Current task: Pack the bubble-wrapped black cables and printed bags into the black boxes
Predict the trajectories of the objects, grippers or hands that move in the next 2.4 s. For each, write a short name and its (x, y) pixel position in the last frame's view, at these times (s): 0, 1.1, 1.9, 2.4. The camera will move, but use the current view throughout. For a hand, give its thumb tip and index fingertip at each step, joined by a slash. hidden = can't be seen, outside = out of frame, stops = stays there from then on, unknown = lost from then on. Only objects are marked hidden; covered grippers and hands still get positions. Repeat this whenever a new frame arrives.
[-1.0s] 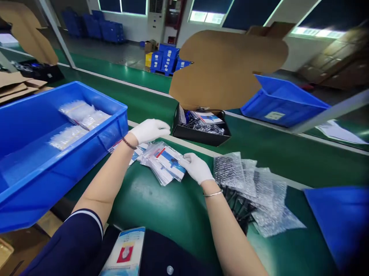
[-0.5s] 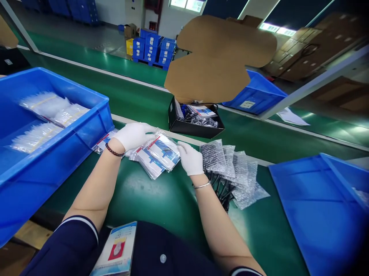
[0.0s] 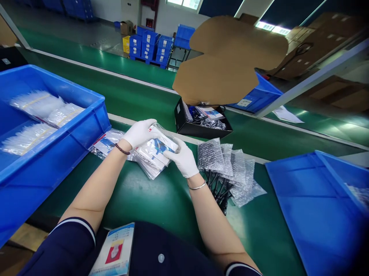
printed bag with blue and white card: (163, 143) hidden (182, 154) (185, 152)
bubble-wrapped black cable: (211, 158) (214, 138) (178, 132) (176, 131)
right hand: (164, 152)/(171, 139) (221, 137)/(214, 133) (179, 136)/(180, 130) (186, 130)/(187, 123)

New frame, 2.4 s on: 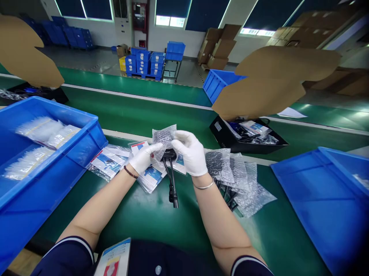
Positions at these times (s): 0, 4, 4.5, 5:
printed bag with blue and white card: (178, 163) (162, 129) (161, 127) (131, 107)
bubble-wrapped black cable: (165, 143) hidden hidden (222, 126)
left hand: (163, 145)/(166, 145) (154, 135)/(152, 139) (154, 135)/(153, 129) (124, 109)/(123, 106)

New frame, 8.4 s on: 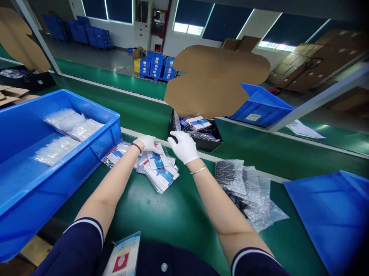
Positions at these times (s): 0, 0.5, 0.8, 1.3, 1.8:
printed bag with blue and white card: (157, 159) (162, 127) (191, 159) (208, 173) (207, 172)
bubble-wrapped black cable: (230, 177) (228, 179) (227, 167) (185, 147) (185, 146)
left hand: (160, 149)/(155, 144) (149, 122)/(144, 115) (181, 149)/(182, 151) (187, 150)/(188, 152) (187, 152)/(189, 148)
right hand: (171, 137)/(171, 133) (236, 190)/(229, 177) (233, 161)/(227, 158) (192, 152)/(194, 146) (190, 153)/(192, 148)

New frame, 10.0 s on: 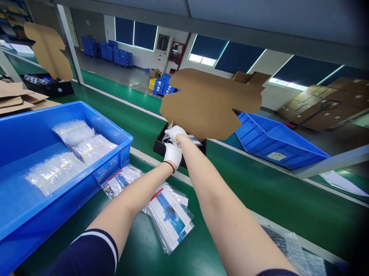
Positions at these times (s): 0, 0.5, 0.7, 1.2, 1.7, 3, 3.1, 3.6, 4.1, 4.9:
bubble-wrapped black cable: (169, 136) (177, 141) (181, 144) (204, 162) (204, 162) hidden hidden hidden hidden hidden
printed bag with blue and white card: (171, 215) (171, 215) (171, 215) (171, 215) (197, 200) (230, 252) (229, 264) (220, 239) (219, 244) (217, 255)
bubble-wrapped black cable: (276, 242) (276, 242) (276, 242) (276, 242) hidden (263, 224) (220, 211) (204, 199) (204, 199) (211, 202)

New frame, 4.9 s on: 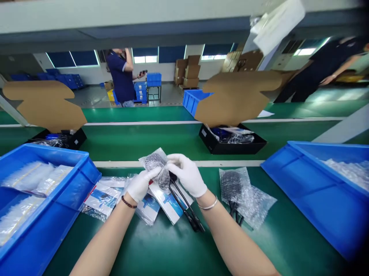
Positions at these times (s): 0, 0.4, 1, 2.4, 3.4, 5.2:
printed bag with blue and white card: (171, 199) (151, 174) hidden (144, 156) (156, 150) (153, 132)
bubble-wrapped black cable: (157, 168) (127, 151) (161, 194) (171, 156) (183, 149) (130, 136)
left hand: (159, 167)/(164, 165) (136, 154)/(143, 153) unknown
right hand: (168, 163)/(168, 157) (188, 147)/(170, 152) (177, 154)/(174, 155) (168, 164)/(163, 156) (177, 155)/(171, 149) (129, 134)/(131, 133)

